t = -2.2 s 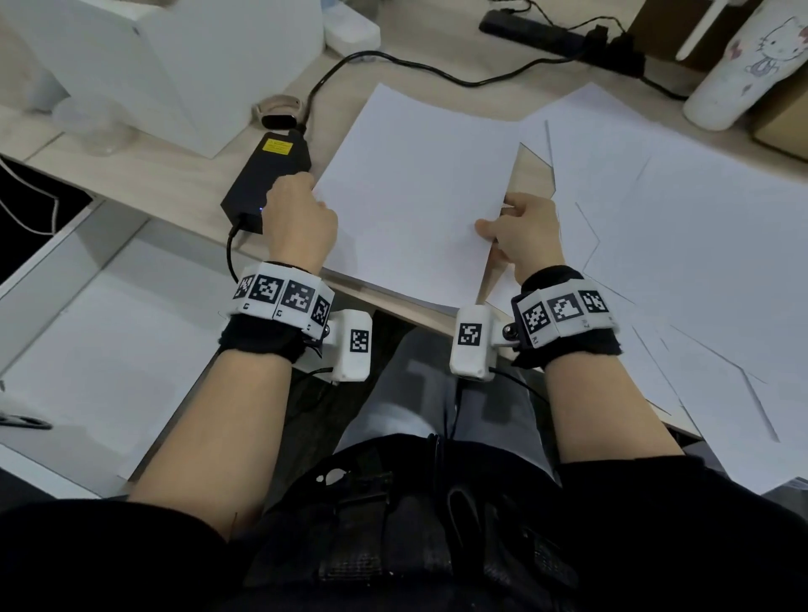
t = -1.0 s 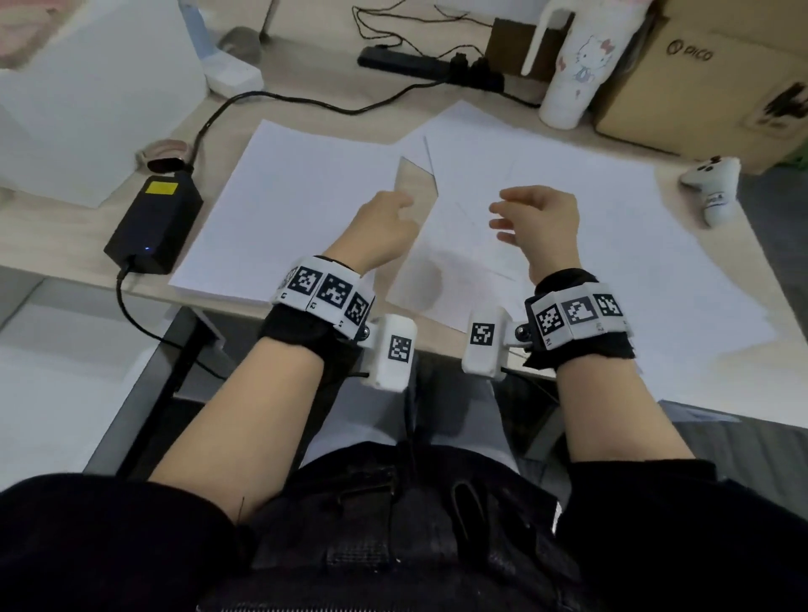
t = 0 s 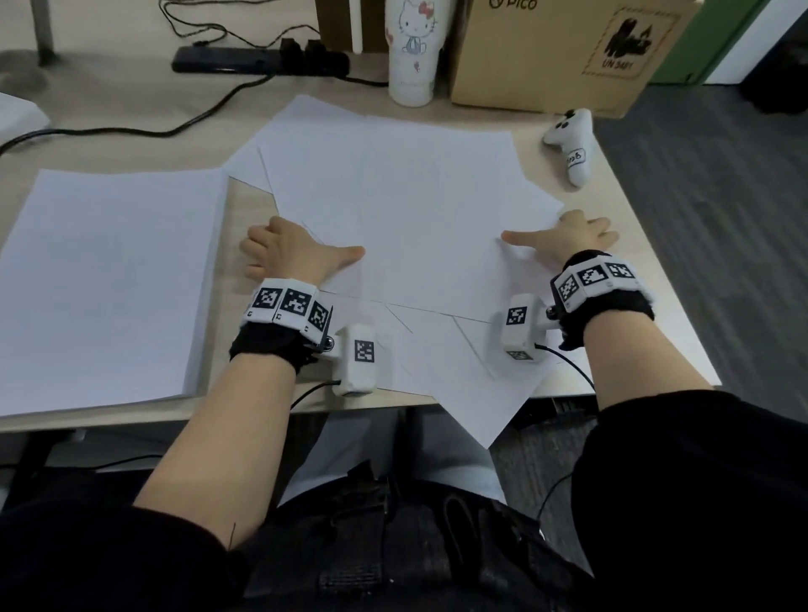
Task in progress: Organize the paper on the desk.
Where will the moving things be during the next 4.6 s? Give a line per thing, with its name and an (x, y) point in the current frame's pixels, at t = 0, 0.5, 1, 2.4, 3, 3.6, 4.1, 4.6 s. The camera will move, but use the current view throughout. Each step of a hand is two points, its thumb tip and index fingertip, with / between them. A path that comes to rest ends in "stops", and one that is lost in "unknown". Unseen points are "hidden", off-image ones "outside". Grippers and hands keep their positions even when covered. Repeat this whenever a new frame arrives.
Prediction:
bunch of loose white sheets: (423, 227) (414, 226) (422, 218) (404, 221) (404, 228) (404, 234) (409, 214) (406, 82)
left hand: (362, 250)/(282, 235) (350, 248)/(286, 230) (350, 243)/(310, 228) (314, 228)/(315, 222) (275, 230)/(284, 238) (289, 287)/(291, 290) (286, 260)/(296, 259) (281, 139)/(239, 97)
right hand: (503, 236)/(563, 228) (483, 241)/(529, 225) (467, 249)/(513, 238) (464, 255)/(482, 256) (473, 261)/(476, 262) (477, 268)/(481, 252) (464, 242)/(471, 211) (502, 117)/(523, 89)

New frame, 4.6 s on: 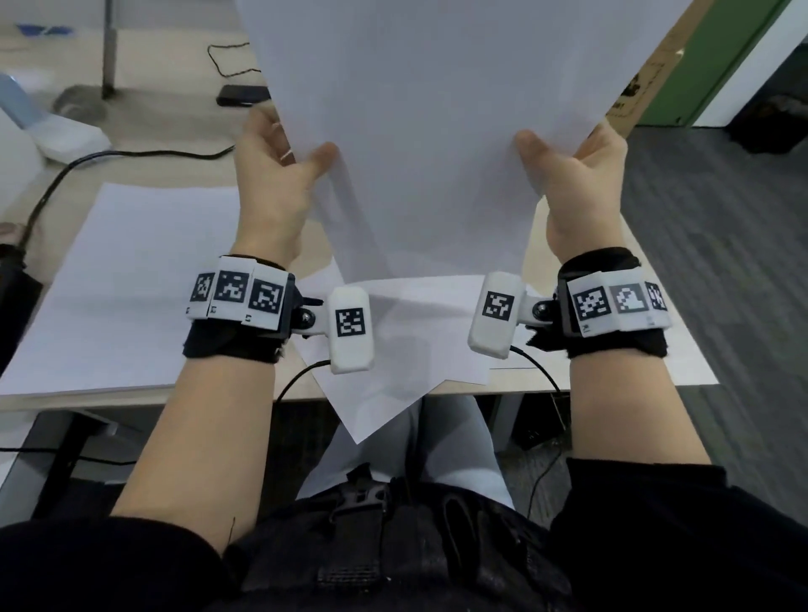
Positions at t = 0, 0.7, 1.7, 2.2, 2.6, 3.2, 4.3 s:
bunch of loose white sheets: (436, 114) (425, 116) (433, 135) (439, 165) (486, 257) (484, 257) (424, 225)
left hand: (333, 156)/(303, 121) (349, 142)/(317, 83) (364, 145)/(353, 136) (363, 189)/(343, 172) (368, 308)/(321, 268) (359, 272)/(348, 266) (359, 220)/(323, 216)
right hand: (517, 140)/(534, 119) (495, 166)/(525, 122) (472, 192)/(483, 173) (470, 219)/(476, 208) (526, 278)/(538, 272) (526, 286)/(526, 283) (482, 213)/(494, 212)

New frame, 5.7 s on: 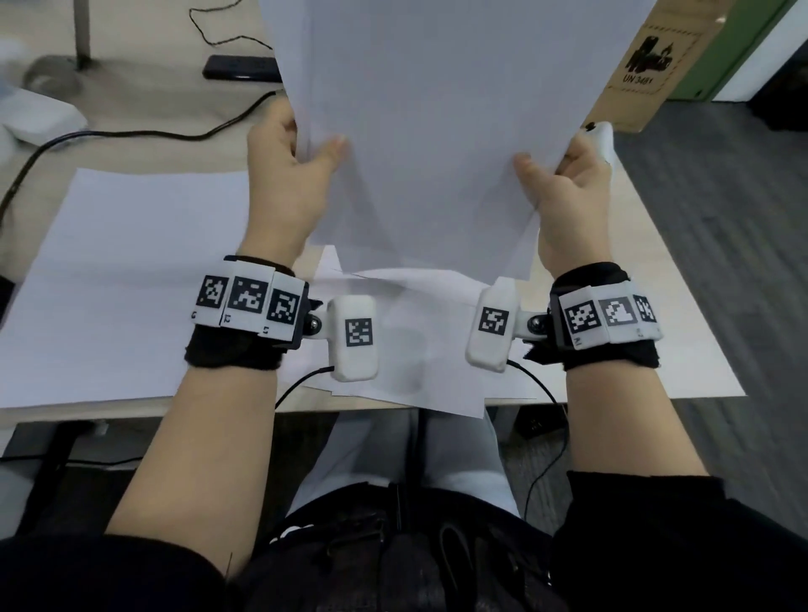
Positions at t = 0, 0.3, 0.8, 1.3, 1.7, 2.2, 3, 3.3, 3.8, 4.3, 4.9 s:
bunch of loose white sheets: (436, 120) (430, 135) (427, 144) (440, 144) (444, 153) (450, 202) (438, 163) (433, 165) (453, 169) (466, 203) (437, 238)
left hand: (343, 146)/(331, 111) (339, 137)/(311, 91) (333, 124)/(305, 110) (316, 140)/(314, 150) (325, 169)/(337, 182) (329, 218)/(309, 216) (332, 210)/(314, 182) (339, 206)/(317, 180) (343, 205)/(344, 213) (324, 194)/(330, 201) (359, 217)/(319, 210)
right hand: (516, 162)/(523, 138) (510, 188)/(514, 154) (492, 200)/(509, 165) (479, 214)/(490, 194) (481, 213)/(492, 195) (489, 206)/(506, 203) (470, 177)/(481, 174) (469, 178)/(479, 174) (482, 191)/(498, 188) (495, 223)/(511, 220) (496, 227)/(511, 222)

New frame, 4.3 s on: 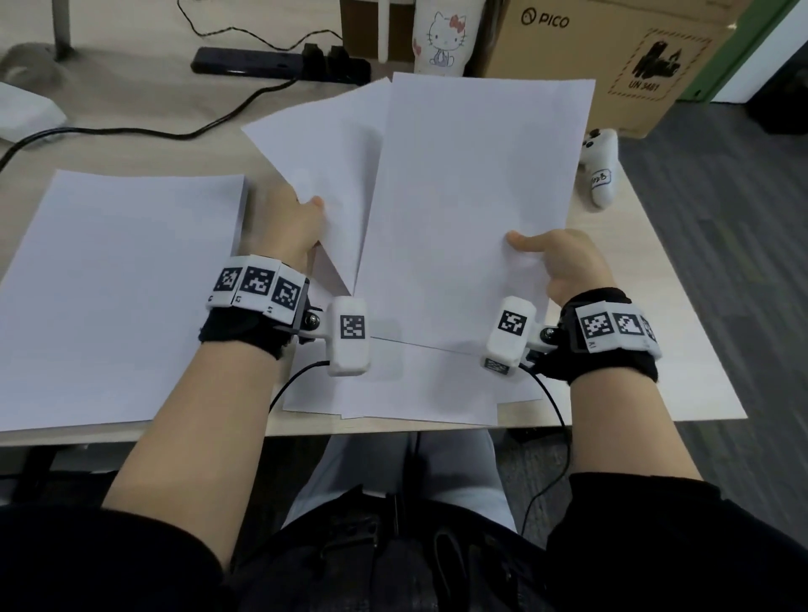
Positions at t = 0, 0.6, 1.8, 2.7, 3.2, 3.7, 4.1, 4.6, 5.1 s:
bunch of loose white sheets: (467, 215) (437, 249) (440, 268) (396, 116) (398, 134) (389, 145) (386, 147) (390, 120) (382, 161)
left hand: (319, 202)/(324, 209) (355, 226)/(313, 217) (376, 234)/(381, 220) (233, 62)/(202, 31) (260, 71)/(238, 38) (201, 62)/(204, 77) (200, 47)/(207, 50) (217, 62)/(233, 72) (262, 128)/(247, 116)
right hand: (498, 237)/(514, 232) (498, 239)/(513, 234) (494, 270)/(505, 263) (519, 127)/(537, 100) (484, 161)/(491, 144) (482, 136)/(495, 116) (484, 134)/(500, 103) (472, 168)/(488, 145) (444, 224)/(451, 202)

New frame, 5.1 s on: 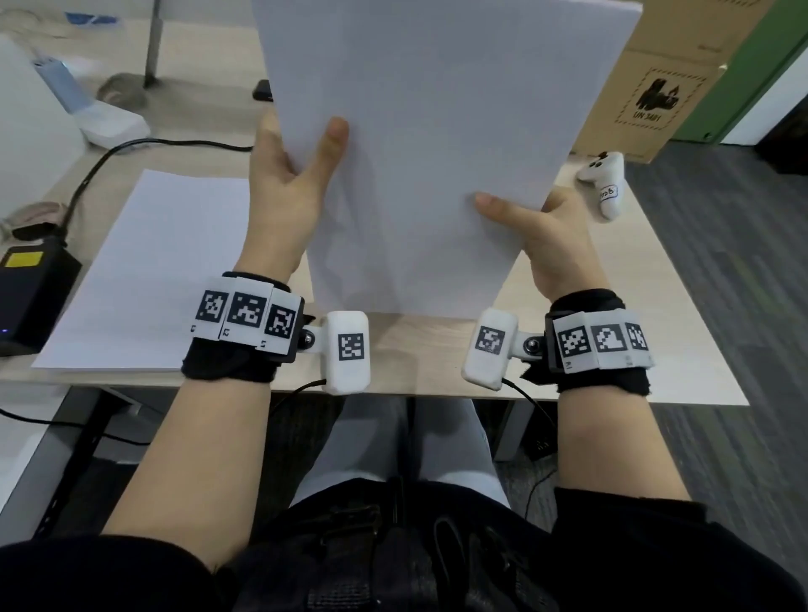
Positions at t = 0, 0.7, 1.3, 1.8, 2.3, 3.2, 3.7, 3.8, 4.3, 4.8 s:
bunch of loose white sheets: (427, 151) (432, 140) (423, 156) (410, 165) (288, 188) (185, 266) (198, 266) (198, 265) (203, 265) (211, 261)
left hand: (340, 122)/(326, 115) (332, 126)/(336, 132) (335, 147)/(299, 122) (328, 181)/(316, 160) (204, 230)/(197, 210) (79, 293)/(108, 265) (113, 293)/(112, 281) (115, 285)/(112, 283) (136, 267)/(120, 274) (150, 258)/(107, 266)
right hand: (474, 204)/(479, 188) (472, 201)/(484, 172) (453, 236)/(461, 222) (449, 227)/(456, 215) (363, 214)/(359, 203) (257, 267)/(261, 262) (261, 280)/(298, 248) (260, 281)/(294, 253) (268, 295)/(288, 263) (274, 296)/(289, 264)

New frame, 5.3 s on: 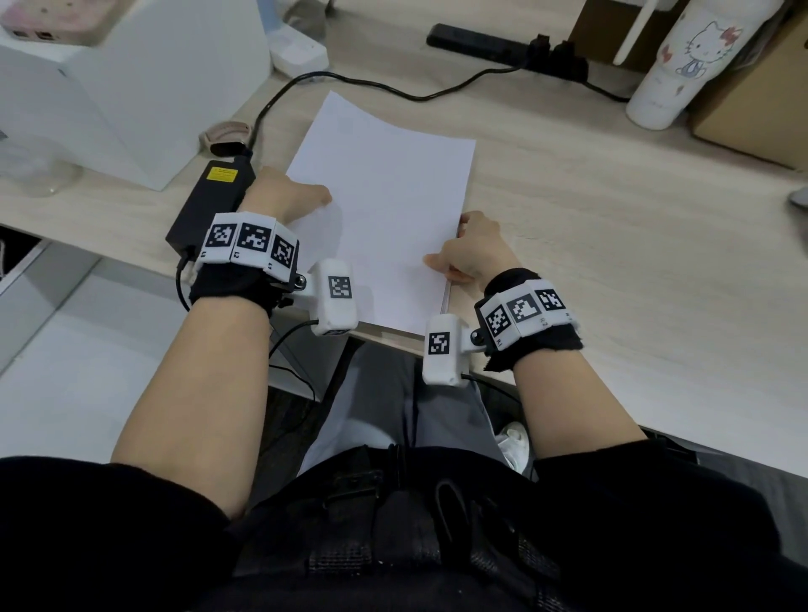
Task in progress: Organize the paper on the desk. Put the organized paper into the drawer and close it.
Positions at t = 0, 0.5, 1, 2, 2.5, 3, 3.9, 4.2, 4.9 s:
stack of white paper: hidden hidden (397, 174) (444, 107) (430, 127) (434, 123) (431, 47) (355, 72) outside
bunch of loose white sheets: (372, 208) (372, 220) (397, 172) (441, 103) (428, 121) (430, 121) (424, 67) (350, 90) outside
left hand: (324, 192)/(292, 195) (337, 207)/(305, 198) (346, 189)/(321, 142) (353, 95)/(321, 78) (325, 90)/(319, 84) (334, 104)/(332, 99) (382, 134)/(355, 103) (326, 173)/(293, 153) outside
right hand: (432, 260)/(451, 229) (436, 264)/(449, 231) (456, 191)/(457, 211) (494, 156)/(511, 138) (471, 180)/(489, 158) (471, 173)/(490, 152) (474, 88)/(481, 86) (430, 130)/(436, 124) (33, 100)/(34, 29)

